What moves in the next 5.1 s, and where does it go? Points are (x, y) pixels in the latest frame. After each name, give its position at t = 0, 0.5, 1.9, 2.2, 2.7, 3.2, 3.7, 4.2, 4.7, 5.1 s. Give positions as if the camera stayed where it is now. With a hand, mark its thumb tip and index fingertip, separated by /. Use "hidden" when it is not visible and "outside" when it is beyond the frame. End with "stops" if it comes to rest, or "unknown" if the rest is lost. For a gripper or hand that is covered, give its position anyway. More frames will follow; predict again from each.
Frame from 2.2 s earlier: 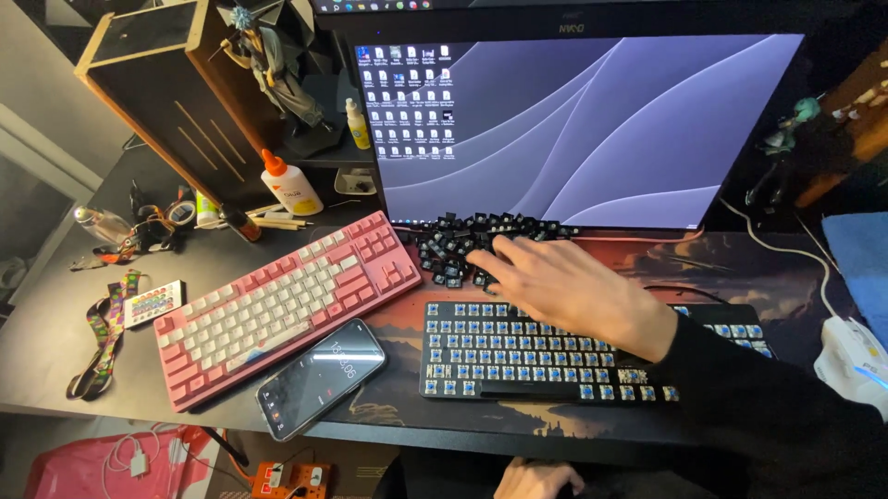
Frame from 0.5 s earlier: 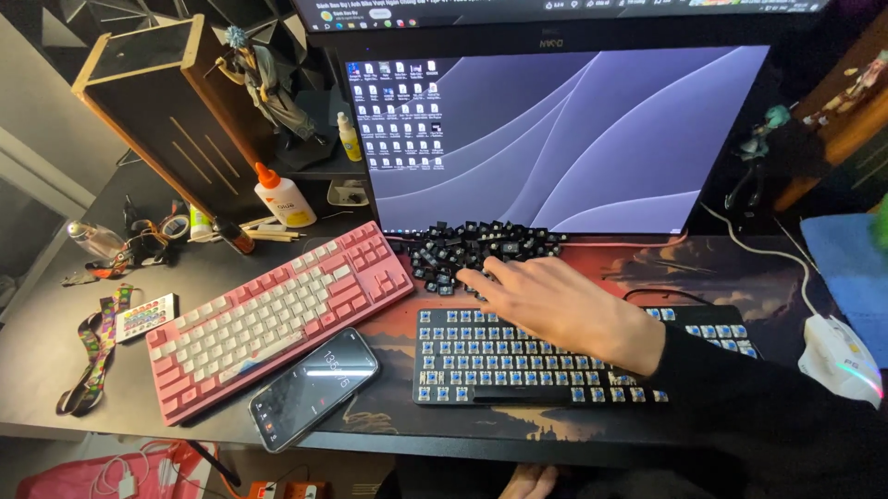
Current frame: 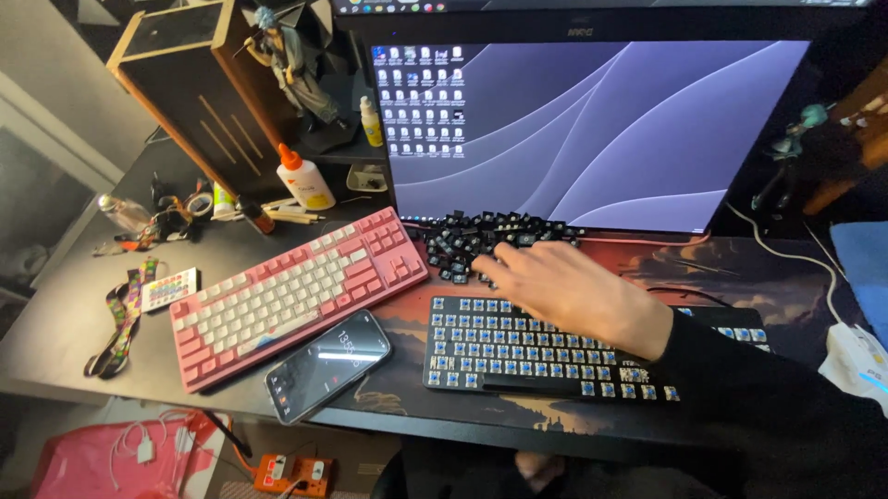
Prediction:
right hand: (511, 289)/(487, 273) (499, 276)/(490, 245) (489, 304)/(473, 245) (502, 296)/(491, 263) (455, 277)/(467, 275) (452, 282)/(463, 279) (455, 285)/(434, 273) (448, 282)/(410, 258) (444, 276)/(411, 263) (415, 301)/(416, 266)

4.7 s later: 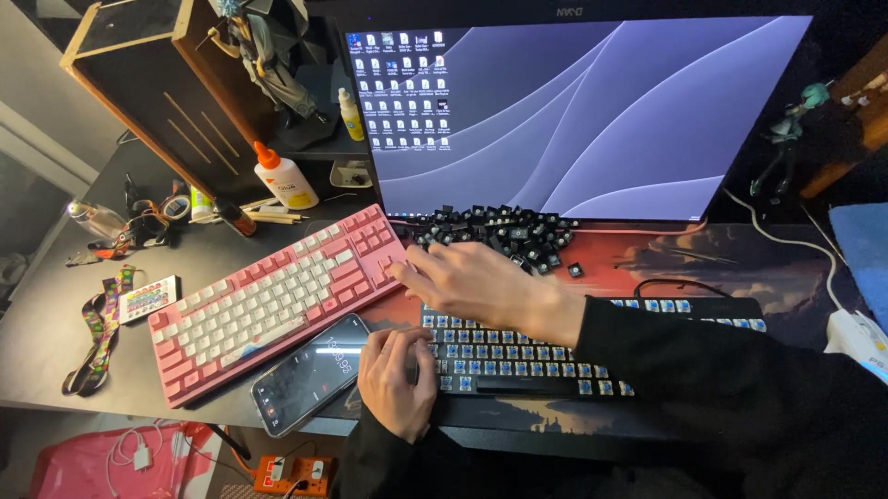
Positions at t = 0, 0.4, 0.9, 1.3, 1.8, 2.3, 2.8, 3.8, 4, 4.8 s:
left hand: (421, 341)/(430, 338) (419, 341)/(428, 339) (418, 340)/(427, 339) (419, 340)/(426, 341) (419, 342)/(427, 342) (420, 340)/(427, 342) (420, 340)/(427, 342) (415, 339)/(424, 344) (408, 338)/(418, 338) (404, 349)/(414, 342)
right hand: (435, 275)/(399, 264) (405, 304)/(405, 266) (470, 299)/(390, 277) (469, 288)/(392, 268) (419, 306)/(395, 263) (457, 284)/(404, 268) (456, 276)/(418, 268) (424, 301)/(428, 258) (439, 290)/(436, 271) (422, 304)/(439, 306)

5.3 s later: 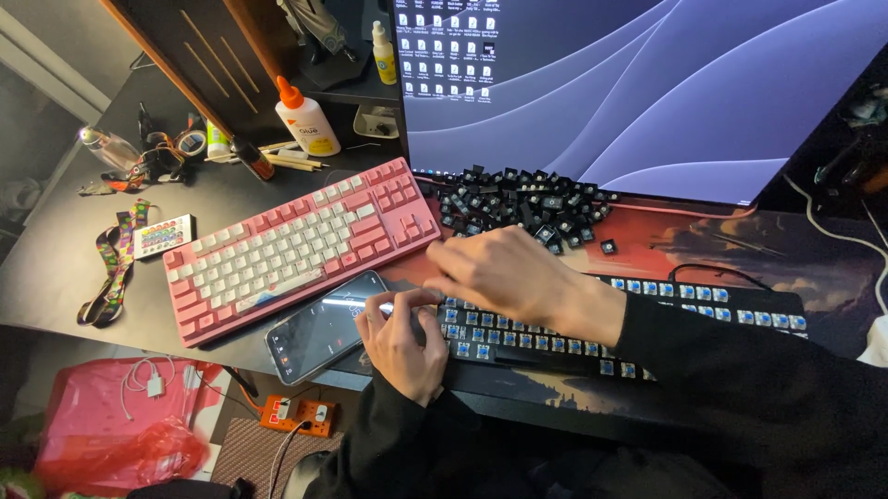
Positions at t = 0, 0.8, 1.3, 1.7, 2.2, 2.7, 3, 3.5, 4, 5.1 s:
left hand: (423, 313)/(434, 309) (443, 291)/(431, 297) (455, 294)/(428, 281) (447, 296)/(426, 288) (449, 296)/(422, 276) (447, 289)/(431, 286) (453, 296)/(430, 283) (449, 294)/(430, 281) (452, 294)/(431, 280) (448, 295)/(431, 287)
right hand: (434, 282)/(447, 275) (413, 306)/(422, 277) (420, 304)/(439, 268) (452, 283)/(424, 289) (427, 295)/(432, 273) (421, 296)/(434, 270) (474, 280)/(439, 282) (469, 280)/(433, 277) (445, 315)/(432, 275) (423, 307)/(443, 274)

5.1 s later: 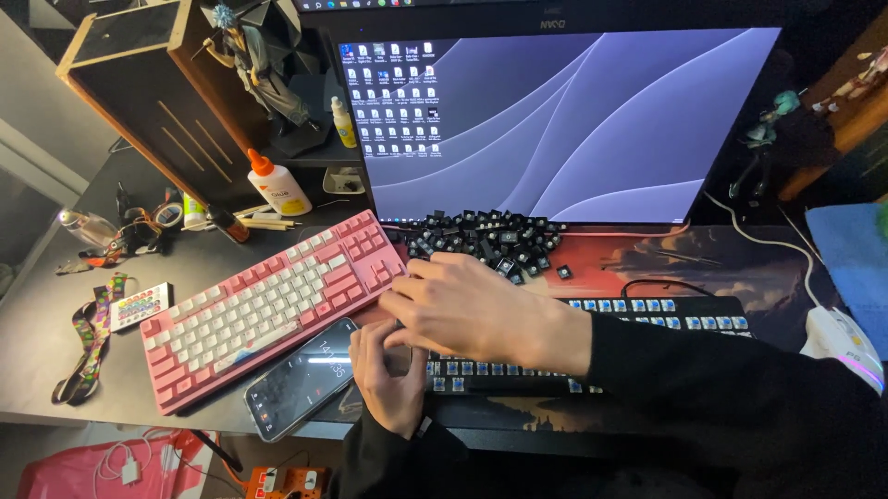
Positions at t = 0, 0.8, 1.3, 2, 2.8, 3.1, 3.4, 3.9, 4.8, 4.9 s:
long black keycap: hidden hidden (399, 327) (404, 324) hidden hidden hidden (403, 334) (438, 316) (438, 333)
left hand: (418, 333)/(401, 327) (414, 332)/(393, 316) (411, 333)/(400, 323) (420, 337)/(399, 319) (422, 335)/(402, 316) (421, 336)/(406, 322) (419, 334)/(409, 320) (421, 333)/(408, 312) (367, 362)/(388, 322) (363, 367)/(389, 326)
right hand: (392, 345)/(408, 312) (391, 338)/(403, 310) (404, 351)/(370, 309) (390, 349)/(393, 303) (394, 340)/(399, 307) (392, 335)/(410, 315) (428, 333)/(384, 310) (407, 326)/(398, 310) (436, 335)/(439, 317) (437, 351)/(441, 332)

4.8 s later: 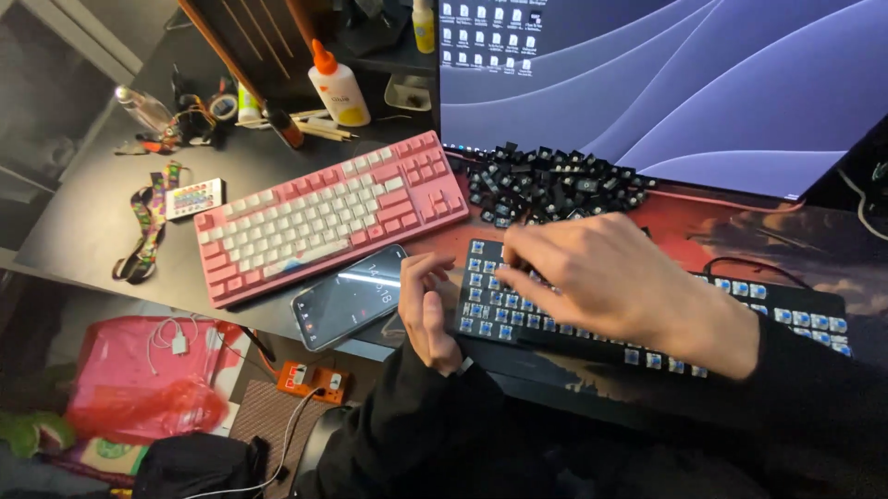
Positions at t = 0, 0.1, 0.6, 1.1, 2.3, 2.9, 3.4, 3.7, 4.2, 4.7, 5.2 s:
long black keycap: (511, 259) (505, 277) (484, 291) (482, 285) (474, 300) (462, 299) (452, 298) (458, 293) hidden hidden hidden
left hand: (426, 295)/(450, 255) (421, 299)/(449, 260) (420, 297)/(453, 268) (430, 292)/(460, 275) (438, 288)/(467, 282) (438, 311)/(476, 286) (438, 301)/(462, 291) (422, 290)/(464, 288) (425, 298)/(453, 279) (422, 305)/(449, 282) (424, 310)/(451, 299)
right hand: (506, 279)/(510, 261) (503, 296)/(507, 277) (485, 305)/(499, 300) (483, 295)/(492, 291) (491, 314)/(494, 306) (473, 323)/(452, 309) (500, 330)/(446, 317) (469, 338)/(432, 296) (509, 320)/(442, 279) (509, 337)/(455, 300) (488, 303)/(451, 304)

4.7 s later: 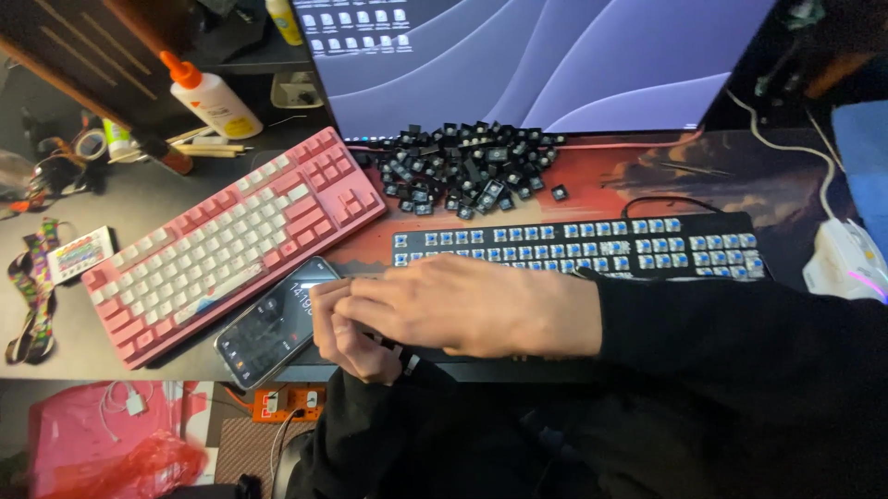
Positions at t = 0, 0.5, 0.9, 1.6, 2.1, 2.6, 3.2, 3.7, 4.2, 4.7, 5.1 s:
long black keycap: hidden hidden hidden (361, 308) (536, 227) (628, 266) (632, 284) (633, 286) (629, 283) hidden hidden
left hand: (337, 322)/(367, 289) (334, 329)/(371, 306) (336, 314)/(371, 289) (329, 311)/(370, 284) (387, 281)/(405, 286) (494, 321)/(499, 311) (506, 316)/(512, 306) stops
right hand: (439, 331)/(371, 308) (408, 302)/(367, 314) (436, 322)/(380, 319) (372, 346)/(363, 279) (515, 244)/(499, 234) (631, 281)/(657, 275) (640, 291)/(676, 289) (639, 298)/(666, 291) (644, 294)/(665, 288) (658, 294)/(657, 309) (713, 338)/(616, 304)

